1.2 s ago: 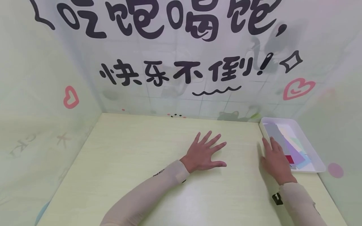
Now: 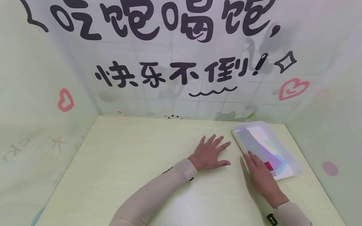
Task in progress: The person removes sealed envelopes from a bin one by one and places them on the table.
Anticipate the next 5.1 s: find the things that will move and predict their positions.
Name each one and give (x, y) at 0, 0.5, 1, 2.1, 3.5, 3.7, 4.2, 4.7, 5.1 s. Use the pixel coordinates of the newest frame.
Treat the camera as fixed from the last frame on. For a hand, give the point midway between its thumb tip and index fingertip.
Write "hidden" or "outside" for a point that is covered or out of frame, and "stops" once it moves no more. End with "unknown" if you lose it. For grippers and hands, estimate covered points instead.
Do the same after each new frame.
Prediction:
white plastic tray: (266, 150) (253, 155) (241, 156) (207, 155) (182, 158) (182, 158) (181, 159) (176, 160) (173, 159)
gray envelope: (252, 146) (239, 151) (229, 156) (196, 162) (171, 169) (172, 169) (171, 170) (169, 167) (168, 167)
dark red envelope: (268, 166) (258, 170) (249, 172) (223, 164) (200, 166) (200, 164) hidden hidden hidden
purple envelope: (270, 157) (260, 160) (249, 161) (214, 154) (190, 156) (190, 156) (189, 153) (186, 152) hidden
left hand: (224, 152) (219, 143) (209, 139) (172, 149) (148, 157) (149, 154) (147, 151) (143, 152) (139, 152)
right hand: (242, 162) (233, 171) (225, 179) (212, 182) (190, 184) (186, 180) (182, 170) (176, 174) (174, 172)

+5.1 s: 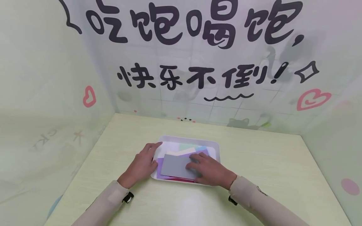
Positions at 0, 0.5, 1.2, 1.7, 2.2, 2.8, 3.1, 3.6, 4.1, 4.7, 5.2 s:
gray envelope: (183, 167) (182, 163) (210, 136) (222, 139) (223, 140) (222, 139) stops
dark red envelope: hidden (183, 176) (183, 167) (185, 165) (185, 165) (185, 165) (185, 165) (185, 165) (184, 164) (184, 163) (190, 151)
left hand: (153, 151) (148, 149) (145, 148) (146, 148) (147, 146) stops
right hand: (186, 174) (186, 168) (212, 144) (219, 145) (216, 145) (216, 141) (204, 146) (185, 171) (184, 171) (184, 170) (191, 159)

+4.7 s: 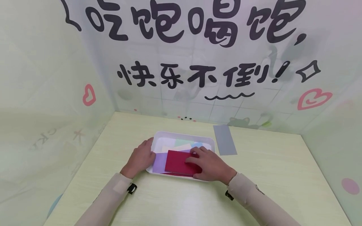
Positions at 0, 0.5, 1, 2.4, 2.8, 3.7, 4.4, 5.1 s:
dark red envelope: (185, 163) (191, 150) (216, 139) (246, 139) (246, 139) (248, 143) stops
purple envelope: (191, 151) (191, 151) (191, 151) (191, 151) (191, 151) (191, 151) (191, 151) (188, 160)
right hand: (184, 169) (191, 158) (214, 146) (238, 143) (238, 143) (228, 142) (207, 143) (187, 161)

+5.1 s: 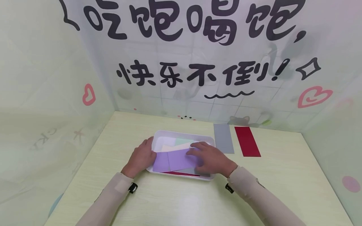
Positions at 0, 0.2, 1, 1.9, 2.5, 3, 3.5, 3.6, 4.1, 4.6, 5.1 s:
purple envelope: (187, 159) (187, 159) (186, 160) (210, 143) (244, 136) (261, 139) (266, 140) (266, 140) (266, 140) (268, 144) (268, 144)
right hand: (187, 160) (186, 162) (185, 163) (209, 149) (242, 143) (257, 145) (259, 144) (259, 144) (258, 143) (239, 136) (206, 134)

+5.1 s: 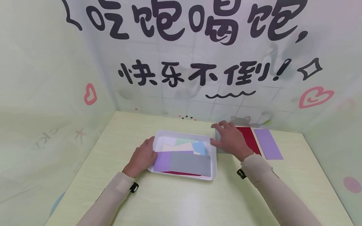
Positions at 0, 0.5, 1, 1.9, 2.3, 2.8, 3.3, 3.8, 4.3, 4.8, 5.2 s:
gray envelope: (191, 164) (191, 164) (191, 164) (189, 164) (189, 164) (188, 162) (187, 158) (194, 144) (217, 141) (245, 142) (268, 144)
right hand: (207, 134) (184, 147) (174, 159) (172, 167) (174, 167) (173, 165) (172, 161) (178, 147) (203, 139) (231, 136) (256, 137)

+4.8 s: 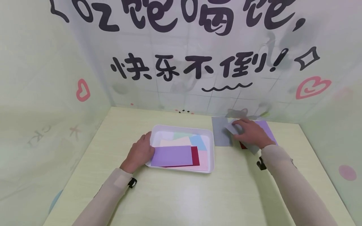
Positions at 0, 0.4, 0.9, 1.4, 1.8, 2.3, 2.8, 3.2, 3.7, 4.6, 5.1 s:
gray envelope: (242, 136) (265, 137) (281, 139) (287, 144) (290, 146) stops
right hand: (228, 130) (253, 130) (271, 132) (276, 137) (271, 132) (237, 126) (203, 134) (184, 143) (170, 154) (168, 160) (171, 157)

